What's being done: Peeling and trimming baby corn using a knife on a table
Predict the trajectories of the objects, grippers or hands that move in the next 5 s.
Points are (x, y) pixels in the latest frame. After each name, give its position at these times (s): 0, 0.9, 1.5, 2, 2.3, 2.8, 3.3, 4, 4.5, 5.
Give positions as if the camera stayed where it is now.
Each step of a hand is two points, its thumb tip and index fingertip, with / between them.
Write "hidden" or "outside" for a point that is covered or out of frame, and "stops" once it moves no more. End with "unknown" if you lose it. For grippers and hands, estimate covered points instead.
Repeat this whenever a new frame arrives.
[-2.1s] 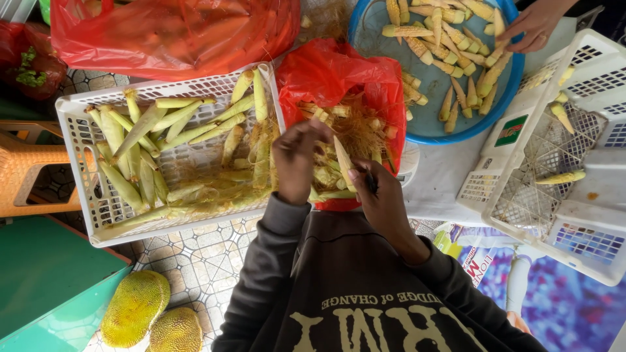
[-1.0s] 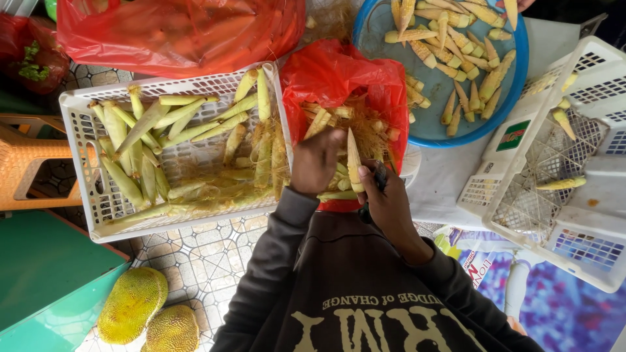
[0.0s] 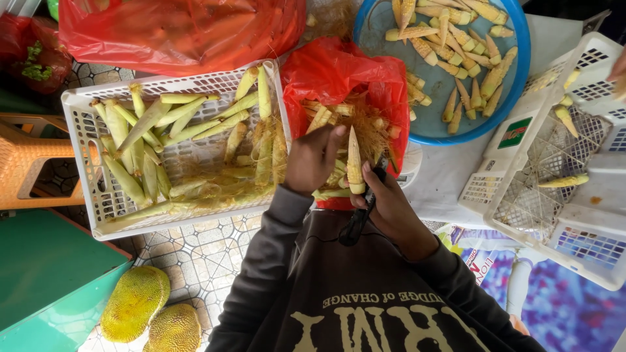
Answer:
black-handled knife: (367, 198) (368, 199) (371, 194) (373, 195) (371, 192) (374, 191) (375, 194) (378, 193) (370, 203) (374, 204)
small baby corn cob: (355, 161) (354, 159) (354, 157) (358, 156) (362, 151) (368, 149) (369, 151) (371, 151) (361, 162) (358, 169)
left hand: (341, 130)/(334, 150) (339, 127)/(345, 134) (337, 135)/(339, 137) (326, 133)/(329, 151) (354, 167)/(348, 174) (327, 148)/(329, 167) (356, 170)/(352, 174) (347, 158)/(350, 167) (358, 147)/(357, 155) (340, 123)/(344, 126)
right hand: (369, 167)/(353, 175) (368, 169)/(354, 165) (374, 166)/(356, 167) (378, 159)/(348, 160) (376, 161)/(357, 165) (376, 159)/(356, 149) (380, 163)/(362, 156) (382, 161)/(366, 163) (372, 167)/(361, 176) (370, 171)/(360, 190)

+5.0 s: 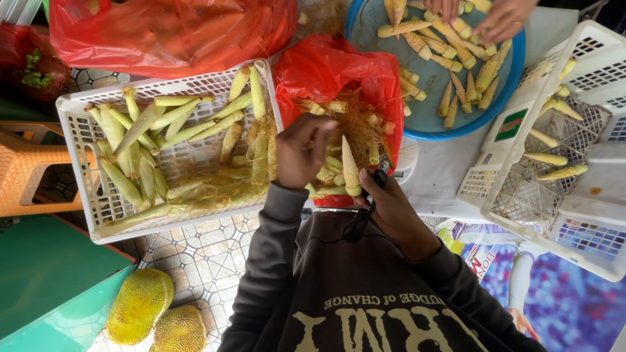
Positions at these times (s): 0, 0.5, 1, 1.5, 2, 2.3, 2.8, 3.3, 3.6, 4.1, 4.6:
black-handled knife: (368, 200) (550, 189) hidden hidden hidden hidden (422, 94) (434, 99) (451, 108) (489, 117) (421, 167)
small baby corn cob: (350, 166) (562, 146) (510, 180) stops
large bumpy baby corn cob: hidden hidden hidden hidden (408, 90) (408, 90) (408, 90) (417, 88) (424, 99) (457, 88) (402, 98)
left hand: (331, 121)/(335, 123) (327, 156)/(334, 139) (322, 180)/(328, 170) (314, 173)/(317, 169) (314, 305)/(319, 292) (321, 292)/(322, 290) (315, 295)/(318, 285) (313, 297)/(311, 287) (303, 280)/(308, 277) (297, 285)/(303, 277) (358, 168)/(375, 175)
right hand: (362, 168)/(353, 187) (564, 154)/(560, 164) (505, 169)/(514, 180) (498, 165)/(507, 173) (528, 166)/(535, 170) (551, 134)/(560, 128) (416, 99)/(426, 82) (423, 95)/(436, 94) (434, 111)/(450, 112) (472, 105)/(486, 113) (422, 129)/(426, 131)

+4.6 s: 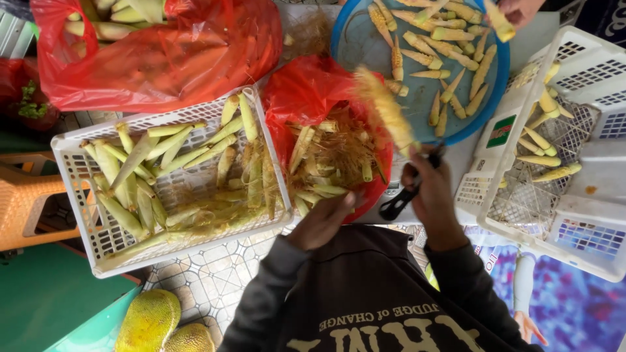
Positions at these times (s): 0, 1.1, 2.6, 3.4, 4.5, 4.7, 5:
black-handled knife: (413, 184) (366, 211) (397, 202) (395, 202) (400, 211) stops
large bumpy baby corn cob: (389, 115) (331, 178) (354, 173) (362, 195) (353, 197) stops
left hand: (349, 193)/(367, 196) (298, 149)/(314, 149) (324, 150)/(326, 144) (362, 199)/(370, 192) (355, 203)/(358, 197) (353, 189)/(355, 187) (352, 187)/(351, 180)
right hand: (411, 147)/(415, 148) (344, 209)/(354, 196) (376, 195)/(374, 186) (370, 206)/(371, 190) (379, 209)/(382, 193) stops

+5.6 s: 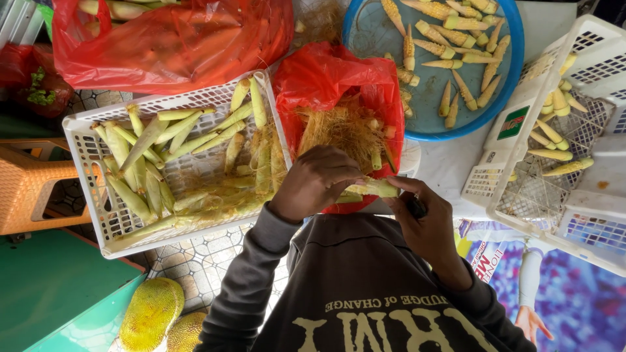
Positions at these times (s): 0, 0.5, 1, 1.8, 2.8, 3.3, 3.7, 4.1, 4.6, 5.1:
black-handled knife: (411, 202) (410, 202) (417, 200) (411, 204) (406, 211) (406, 215) (402, 212) (402, 213) (393, 214) (391, 215)
large bumpy baby corn cob: (366, 187) (357, 184) (369, 165) (393, 135) (398, 137) (396, 142) (391, 137) (387, 142) (373, 148) (363, 150)
left hand: (362, 179)/(362, 179) (332, 150)/(335, 147) (304, 136)/(313, 133) (375, 164)/(378, 167) (380, 153)/(384, 157) (376, 153)/(388, 157) (377, 146)/(380, 130) (328, 127)/(343, 136) (355, 138)/(365, 147) (339, 114)/(345, 108)
right hand: (390, 196)/(391, 180) (387, 194)/(387, 176) (416, 168)/(403, 176) (420, 161)/(399, 167) (420, 166)/(396, 173) (418, 171)/(392, 175) (412, 165)/(387, 173) (409, 171)/(388, 178) (398, 172)/(377, 179) (395, 172)/(371, 181)

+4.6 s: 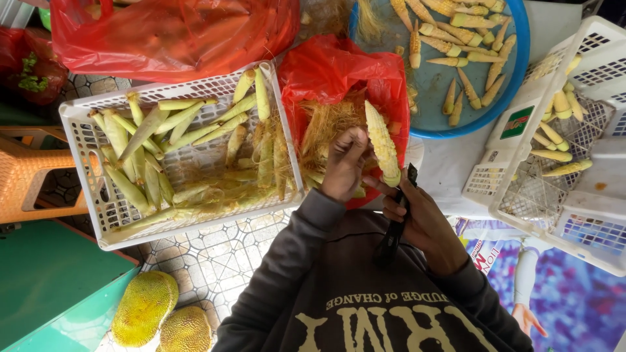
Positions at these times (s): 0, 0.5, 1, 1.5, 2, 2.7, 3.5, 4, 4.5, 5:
black-handled knife: (399, 211) (397, 212) (420, 211) (505, 248) (573, 224) (442, 148) (440, 181) (431, 175) (418, 157) (448, 150)
large bumpy baby corn cob: (381, 144) (373, 146) (394, 149) (500, 189) (575, 177) (462, 109) (459, 105) stops
left hand: (362, 134)/(371, 143) (350, 108)/(356, 102) (365, 102)/(373, 104) (355, 128)/(341, 146) (324, 155)/(333, 134) (336, 159)/(336, 158) (389, 163)/(390, 156) (361, 158)/(354, 135) (350, 159)/(357, 137) (355, 165)/(363, 144)
right hand: (405, 169)/(384, 176) (403, 169)/(378, 177) (427, 178)/(404, 188) (530, 211)/(514, 225) (601, 189)/(589, 194) (462, 116)/(463, 119) (435, 156)/(443, 150) (417, 168)/(421, 162) (403, 150)/(410, 144) (412, 116)/(420, 112)

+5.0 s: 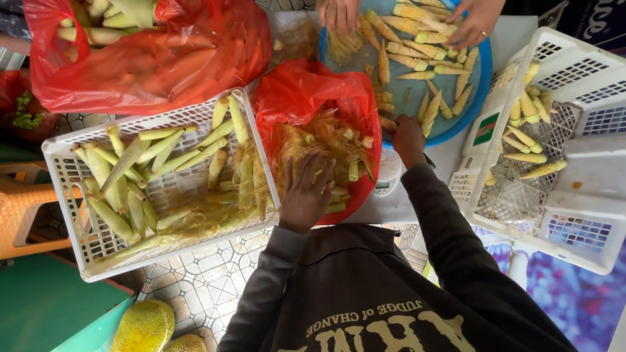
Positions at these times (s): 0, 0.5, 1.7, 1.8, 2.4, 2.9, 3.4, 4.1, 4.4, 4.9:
black-handled knife: (426, 159) (405, 208) (373, 199) (371, 200) (365, 204) (366, 204) (365, 203) (367, 197) (369, 195) (374, 195)
tapered baby corn cob: (387, 124) (381, 145) (345, 164) (342, 165) (333, 172) (333, 174) (333, 173) (339, 169) (340, 165) (345, 162)
left hand: (330, 181)/(335, 160) (366, 151)/(397, 152) (317, 149)/(294, 128) (326, 153)/(316, 147) (309, 136)/(322, 138) (302, 133)/(316, 138) (290, 131)/(309, 137) (301, 146)/(311, 172) (290, 146)/(312, 170) (300, 156)/(320, 175)
right hand: (389, 129)/(396, 125) (394, 180)/(396, 183) (354, 188)/(352, 192) (351, 190)/(351, 194) (342, 195)/(342, 196) (340, 195)/(346, 204) (342, 196)/(350, 207) (345, 195)/(356, 187) (349, 192)/(356, 184) (352, 189)/(351, 184)

